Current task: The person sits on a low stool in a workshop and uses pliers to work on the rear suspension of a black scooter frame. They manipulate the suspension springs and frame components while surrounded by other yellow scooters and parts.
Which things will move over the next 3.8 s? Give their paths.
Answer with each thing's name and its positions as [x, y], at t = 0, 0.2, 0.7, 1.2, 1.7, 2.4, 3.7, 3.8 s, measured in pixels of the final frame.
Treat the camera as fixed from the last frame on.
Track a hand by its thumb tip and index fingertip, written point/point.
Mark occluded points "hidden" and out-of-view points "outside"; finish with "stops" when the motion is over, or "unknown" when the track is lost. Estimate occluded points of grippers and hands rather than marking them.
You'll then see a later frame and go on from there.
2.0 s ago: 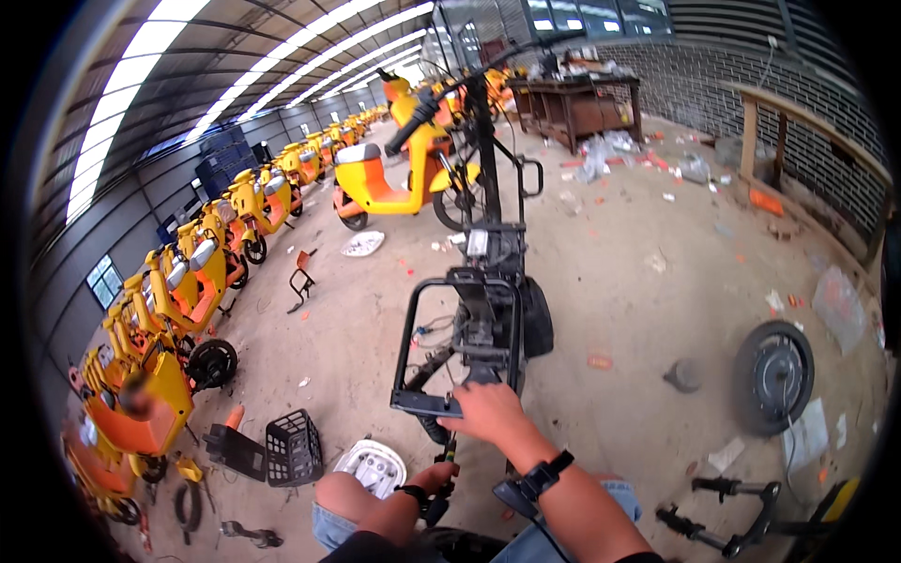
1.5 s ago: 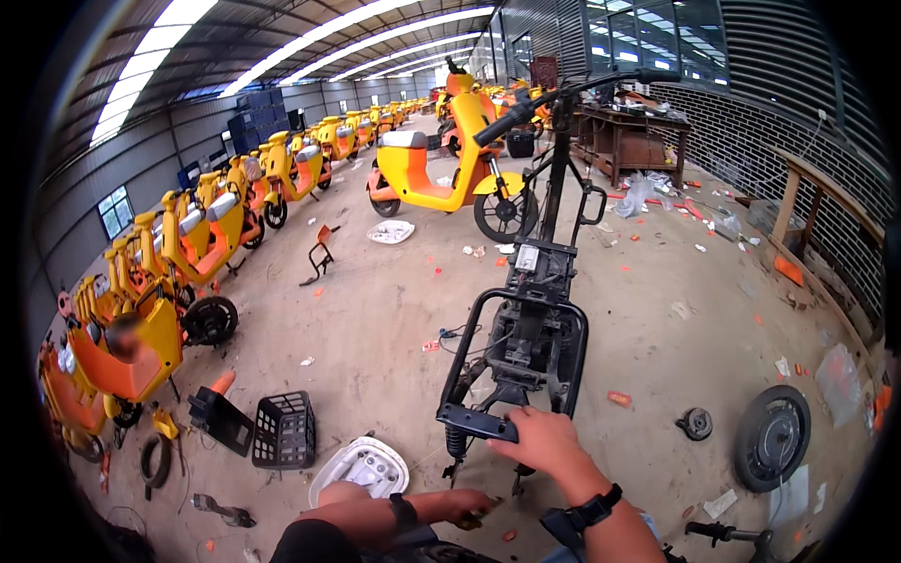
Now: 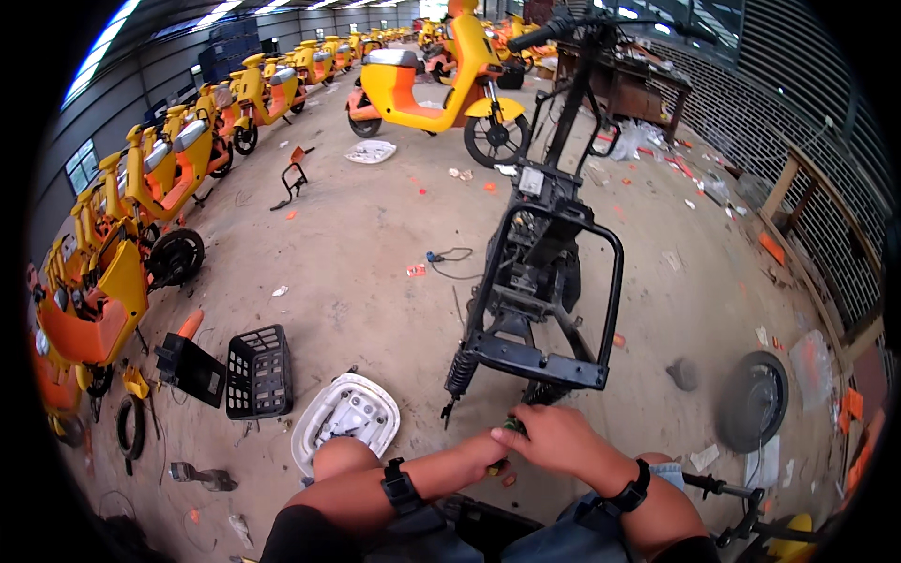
green and yellow handled pliers: [510, 429] [514, 428] [507, 421] [522, 450] [531, 457] [632, 351] [654, 335] [653, 334]
left hand: [522, 436]/[529, 441] [524, 451]/[527, 451] [525, 453]/[518, 450] [507, 395]/[506, 384] [484, 328]/[470, 314] [484, 316]/[488, 312] [528, 352]/[528, 343] [526, 353]/[526, 344]
right hand: [499, 432]/[519, 422] [509, 424]/[535, 425] [500, 424]/[515, 409] [512, 437]/[516, 437] [531, 453]/[526, 439] [615, 332]/[594, 352] [634, 338]/[627, 355] [633, 338]/[626, 357]

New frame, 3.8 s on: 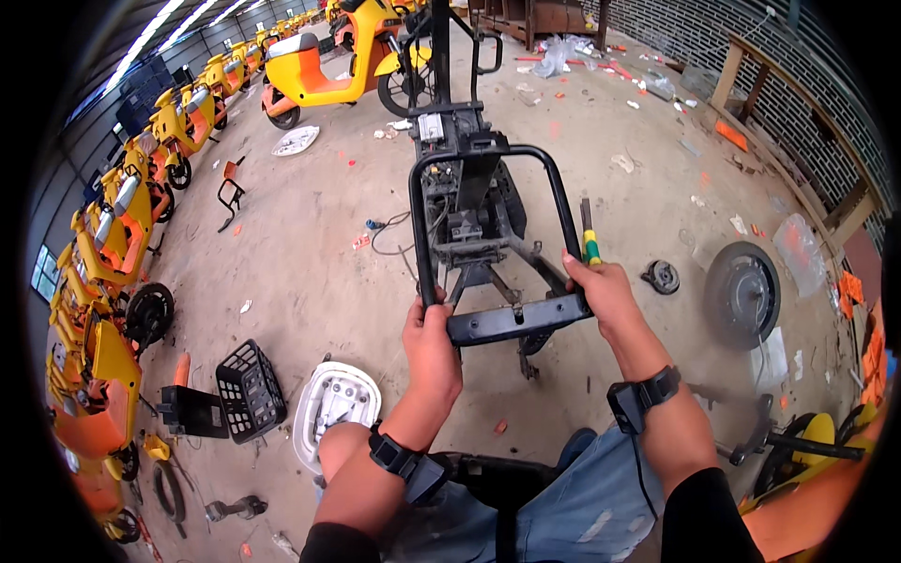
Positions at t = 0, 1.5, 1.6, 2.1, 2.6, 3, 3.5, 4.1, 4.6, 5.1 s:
green and yellow handled pliers: [591, 249] [558, 297] [557, 299] [558, 355] [518, 439] [509, 428] [393, 402] [423, 363] [419, 360] [445, 373]
left hand: [445, 304]/[446, 294] [404, 290]/[412, 282] [402, 289]/[407, 280] [377, 289]/[394, 276] [385, 303]/[393, 287] [373, 321]/[386, 311] [322, 353]/[344, 351] [383, 355]/[405, 401] [397, 357]/[416, 401] [421, 364]/[449, 378]
right hand: [567, 259]/[568, 280] [541, 275]/[536, 309] [547, 273]/[536, 307] [552, 334]/[542, 322] [505, 430]/[497, 424] [494, 419]/[495, 426] [427, 423]/[443, 434] [461, 390]/[468, 404] [444, 389]/[444, 409] [442, 412]/[443, 408]

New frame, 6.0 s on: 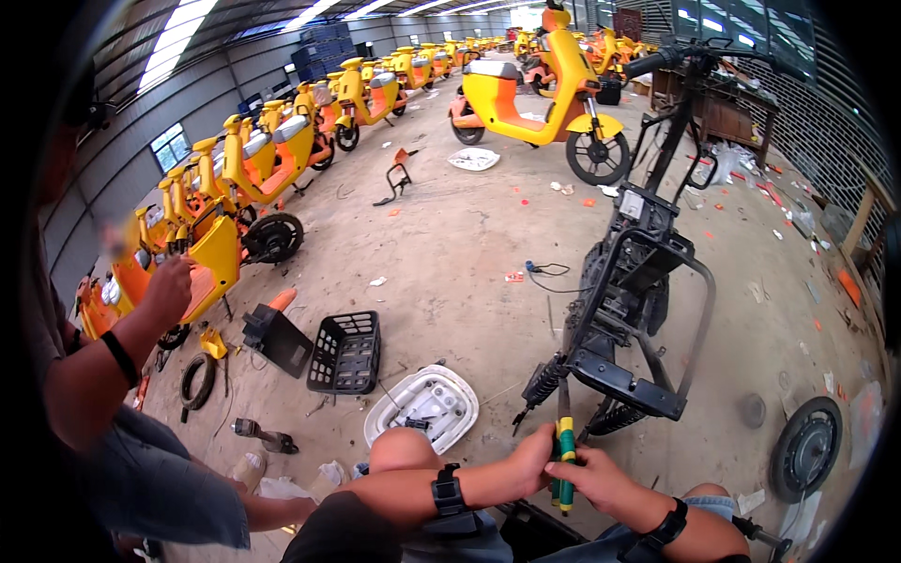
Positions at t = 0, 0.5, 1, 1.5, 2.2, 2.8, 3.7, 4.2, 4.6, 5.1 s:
left hand: [554, 428]/[576, 441] [562, 429]/[578, 442] [559, 429]/[577, 445] [568, 435]/[584, 450] [572, 423]/[588, 449] [569, 425]/[585, 450] [566, 429]/[580, 455] [563, 438]/[577, 461] [565, 431]/[579, 455] [567, 430]/[582, 455]
right hand: [550, 467]/[550, 468] [559, 466]/[556, 470] [560, 469]/[555, 473] [565, 475]/[561, 475] [576, 467]/[567, 460] [575, 469]/[567, 464] [570, 473]/[562, 470] stops

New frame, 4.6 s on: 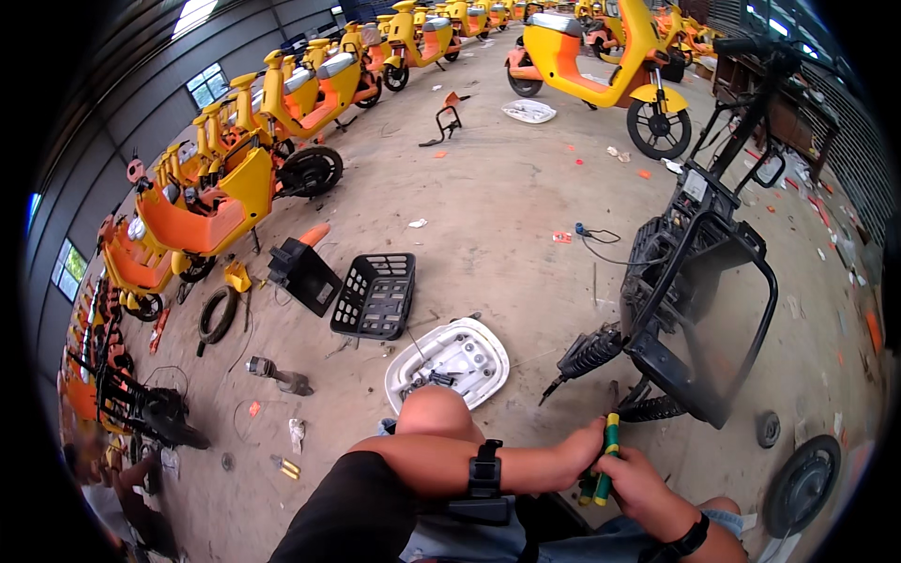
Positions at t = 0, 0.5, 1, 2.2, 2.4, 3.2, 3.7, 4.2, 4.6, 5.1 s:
green and yellow handled pliers: [610, 439] [612, 437] [615, 432] [618, 424] [618, 423] [621, 418] [624, 417] [618, 419] [618, 408] [625, 413]
left hand: [603, 415]/[613, 444] [606, 414]/[615, 444] [611, 409]/[618, 437] [615, 401]/[620, 430] [613, 400]/[620, 430] [614, 392]/[626, 423] [612, 391]/[625, 420] [609, 398]/[623, 417] [604, 393]/[620, 413] [611, 395]/[625, 415]
right hand: [597, 464]/[588, 461] [599, 462]/[592, 459] [604, 460]/[597, 455] [608, 447]/[600, 453] [608, 445]/[600, 450] [611, 443]/[603, 447] [613, 446]/[605, 437] [609, 447]/[598, 440] [620, 436]/[606, 431] [620, 436]/[607, 431]

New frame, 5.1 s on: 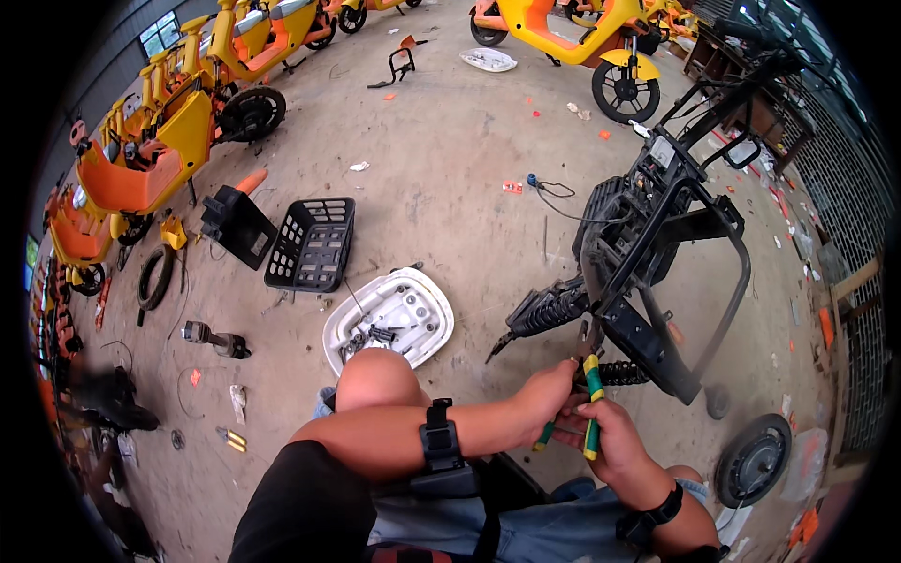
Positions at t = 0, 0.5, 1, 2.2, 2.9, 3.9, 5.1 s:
green and yellow handled pliers: [587, 383] [587, 374] [587, 373] [585, 358] [574, 361] [579, 357] [569, 361]
left hand: [571, 362]/[586, 383] [577, 355]/[589, 376] [576, 354]/[587, 381] [604, 344]/[596, 366] [596, 361]/[586, 360] [598, 358]/[586, 362] [588, 355]/[584, 355]
right hand: [584, 408]/[569, 402] [581, 392]/[570, 390] [583, 387]/[574, 386] [582, 374]/[568, 372] [565, 377]/[559, 371] [571, 369]/[560, 374] [562, 371]/[556, 359]

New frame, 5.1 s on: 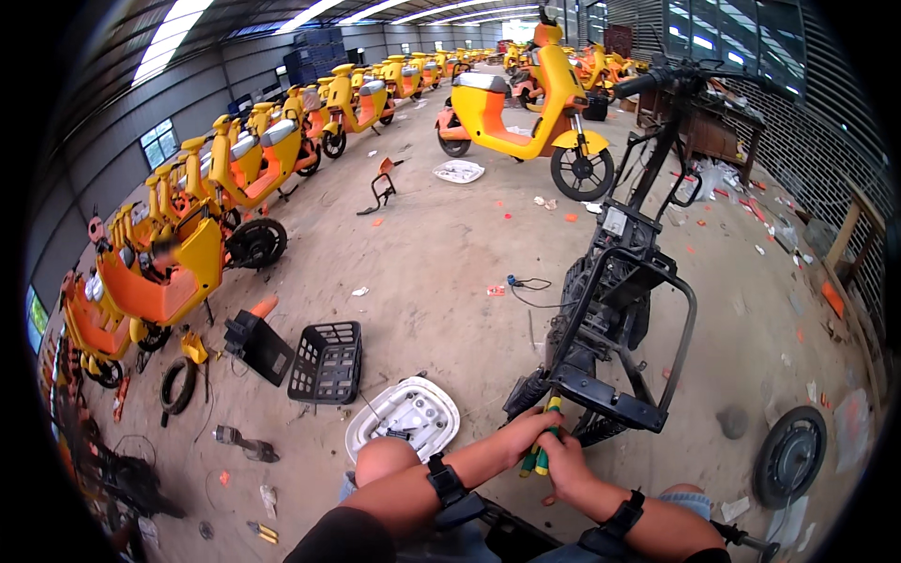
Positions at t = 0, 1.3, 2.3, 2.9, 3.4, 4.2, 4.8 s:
left hand: [561, 418]/[562, 419] [542, 420]/[547, 422] [555, 445]/[546, 432] [561, 449]/[544, 427] [563, 448]/[538, 439] [568, 449]/[545, 438] [568, 446]/[536, 433]

